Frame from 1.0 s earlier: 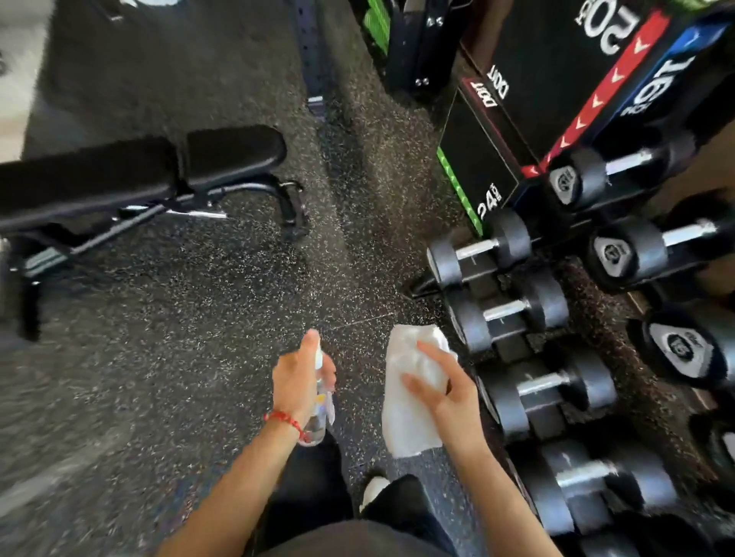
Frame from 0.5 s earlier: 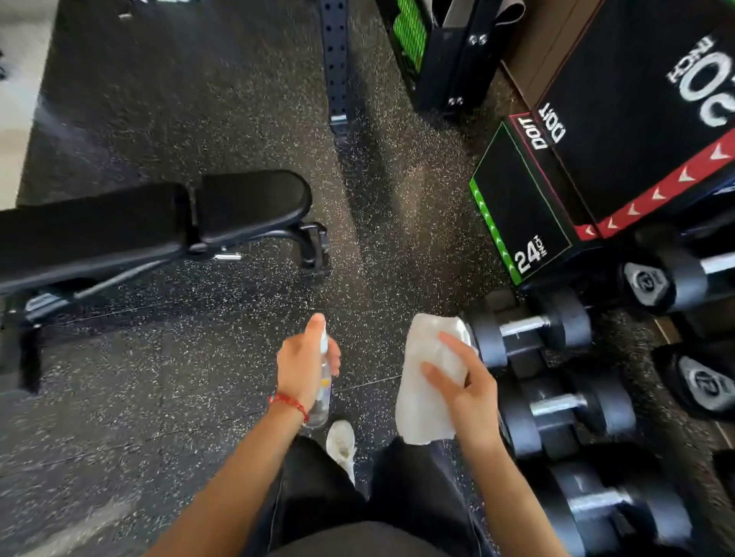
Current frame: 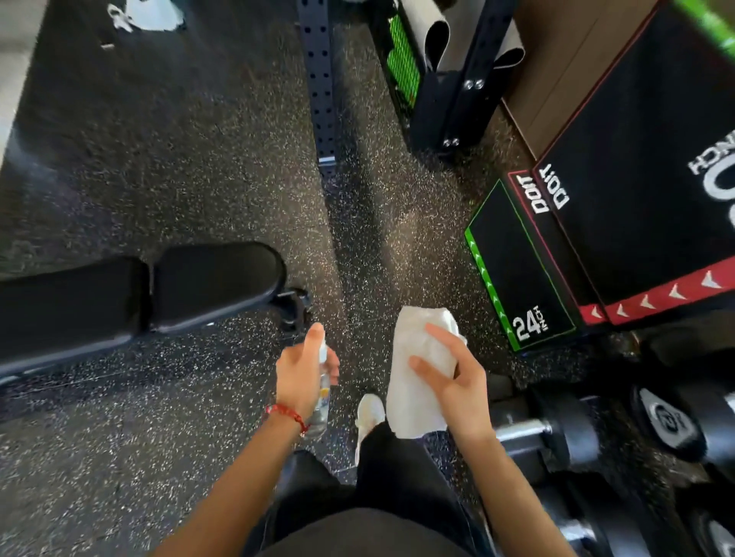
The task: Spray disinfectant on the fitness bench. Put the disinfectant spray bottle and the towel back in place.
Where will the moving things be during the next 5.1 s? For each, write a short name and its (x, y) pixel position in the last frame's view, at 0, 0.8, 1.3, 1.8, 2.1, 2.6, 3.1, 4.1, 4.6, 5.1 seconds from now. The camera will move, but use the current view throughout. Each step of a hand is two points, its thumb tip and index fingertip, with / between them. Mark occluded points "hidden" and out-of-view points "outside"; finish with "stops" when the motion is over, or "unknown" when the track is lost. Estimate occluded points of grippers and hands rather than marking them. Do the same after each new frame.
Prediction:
small clear spray bottle: (322, 393) (360, 118) (427, 74) (528, 30) outside outside outside outside outside outside
folded white towel: (421, 371) (430, 136) (482, 86) (575, 64) (617, 52) (715, 20) outside outside outside outside
left hand: (318, 323)/(340, 364) (364, 77)/(374, 110) (435, 43)/(441, 65) outside/(541, 36) outside/(602, 1) outside outside outside outside (639, 30)/(651, 25)
right hand: (411, 360)/(423, 330) (424, 124)/(436, 101) (479, 69)/(492, 57) (581, 44)/(598, 39) (624, 37)/(650, 23) outside outside outside outside (654, 68)/(685, 66)

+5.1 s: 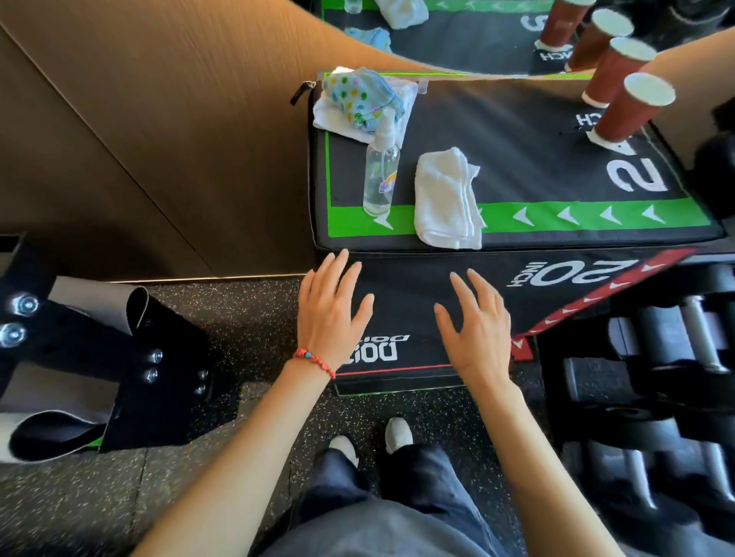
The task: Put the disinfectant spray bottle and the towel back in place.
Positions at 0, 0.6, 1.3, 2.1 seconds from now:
left hand: (366, 296)/(355, 270) (323, 404)/(298, 378) outside unknown
right hand: (439, 307)/(455, 278) (396, 375)/(397, 339) outside unknown

